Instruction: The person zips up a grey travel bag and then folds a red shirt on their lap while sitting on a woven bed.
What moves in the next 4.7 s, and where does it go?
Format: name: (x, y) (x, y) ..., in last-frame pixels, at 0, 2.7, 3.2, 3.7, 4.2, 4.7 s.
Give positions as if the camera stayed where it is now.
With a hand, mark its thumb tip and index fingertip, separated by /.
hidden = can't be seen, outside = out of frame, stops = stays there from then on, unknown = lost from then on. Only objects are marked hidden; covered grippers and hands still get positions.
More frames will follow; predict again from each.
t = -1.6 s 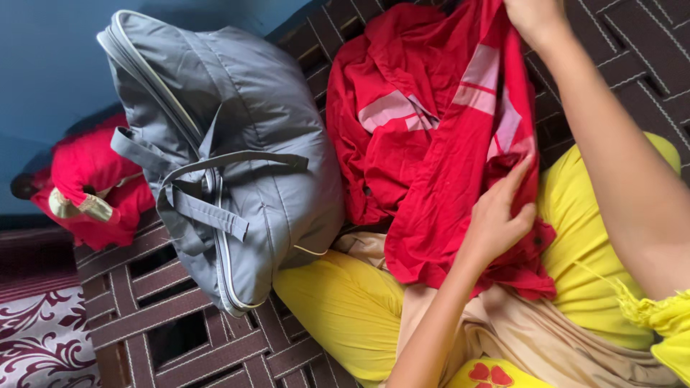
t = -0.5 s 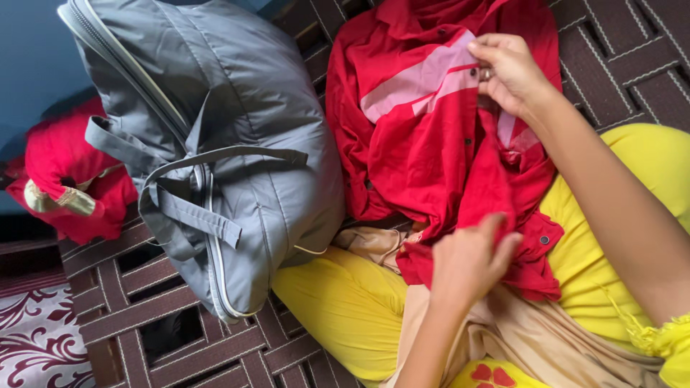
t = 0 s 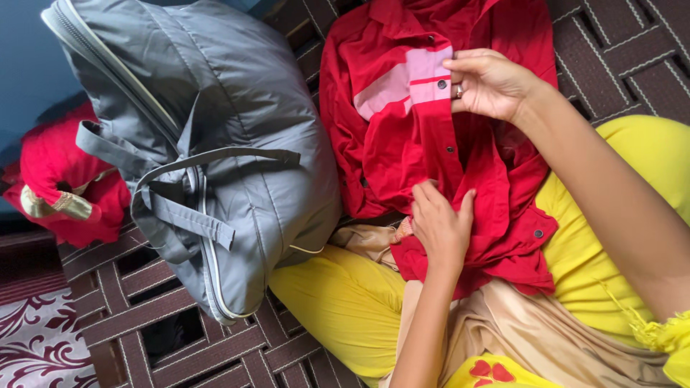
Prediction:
red shirt with pink stripes: (442, 140) (441, 127) (441, 129) (443, 122) (445, 122) (446, 128)
left hand: (472, 189)/(440, 183) outside (513, 54)/(495, 72) (505, 152)/(486, 142) (478, 212)/(442, 186) (438, 236)/(403, 203)
right hand: (450, 61)/(444, 64) (517, 2)/(513, 7) (507, 56)/(520, 63) outside/(524, 2) outside outside

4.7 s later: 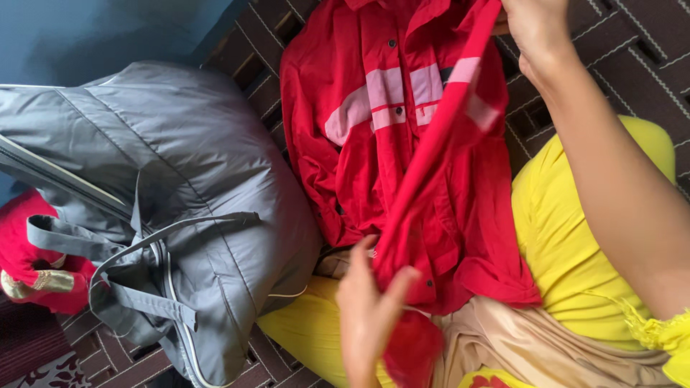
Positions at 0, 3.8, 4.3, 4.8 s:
red shirt with pink stripes: (410, 156) (421, 148) (425, 145) (437, 141)
left hand: (413, 279)/(376, 240) (321, 144)/(308, 133) (313, 61)/(281, 57) (385, 24)/(374, 32)

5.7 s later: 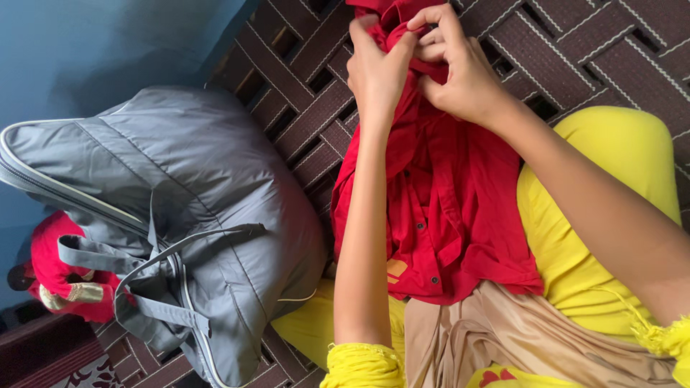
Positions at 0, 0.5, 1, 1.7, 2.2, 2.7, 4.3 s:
red shirt with pink stripes: (437, 162) (427, 169) (340, 124) (302, 97) (226, 148) (221, 217) (409, 133)
left hand: (407, 28)/(370, 13) (328, 1)/(329, 12) outside/(19, 83) outside outside outside (357, 218)/(352, 205)
right hand: (421, 73)/(415, 22) (437, 101)/(432, 80) (425, 134)/(441, 63) (428, 87)/(428, 83) (410, 149)/(409, 142) (399, 207)/(409, 156) outside

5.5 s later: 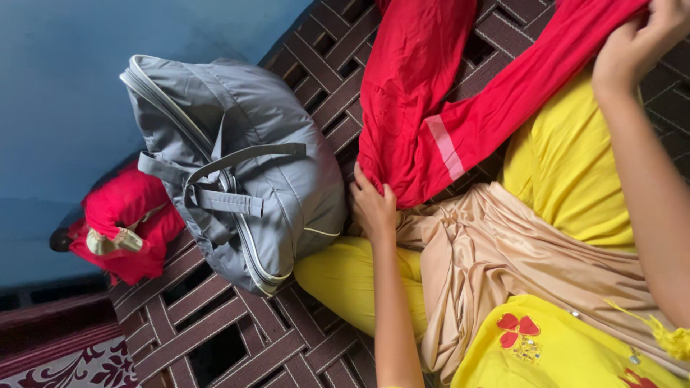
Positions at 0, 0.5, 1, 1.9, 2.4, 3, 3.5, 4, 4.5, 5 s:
red shirt with pink stripes: (426, 113) (449, 122) (464, 132) (466, 130) (457, 110) (455, 119) (452, 121) (445, 110) (445, 120) (445, 105)
left hand: (386, 183)/(356, 163) (416, 226)/(404, 202) (442, 231)/(440, 200) (482, 192)/(473, 188) (470, 175)/(465, 194) (461, 195)/(462, 200) (415, 163)/(421, 160) (401, 146)/(443, 149) (409, 146)/(445, 157) (424, 154)/(426, 147)

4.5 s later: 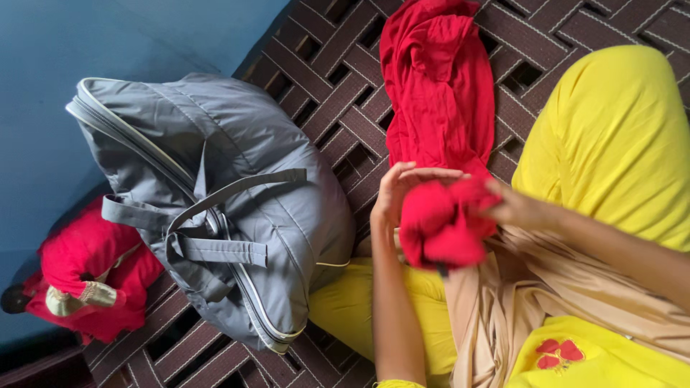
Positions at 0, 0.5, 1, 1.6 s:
red shirt with pink stripes: (440, 129) (437, 113) stops
left hand: (407, 162)/(445, 169) (420, 166)/(419, 157) (388, 151)/(393, 153) (413, 184)/(410, 167)
right hand: (473, 212)/(459, 195) (444, 132)/(445, 110) (478, 160)/(490, 125) (437, 216)/(424, 158)

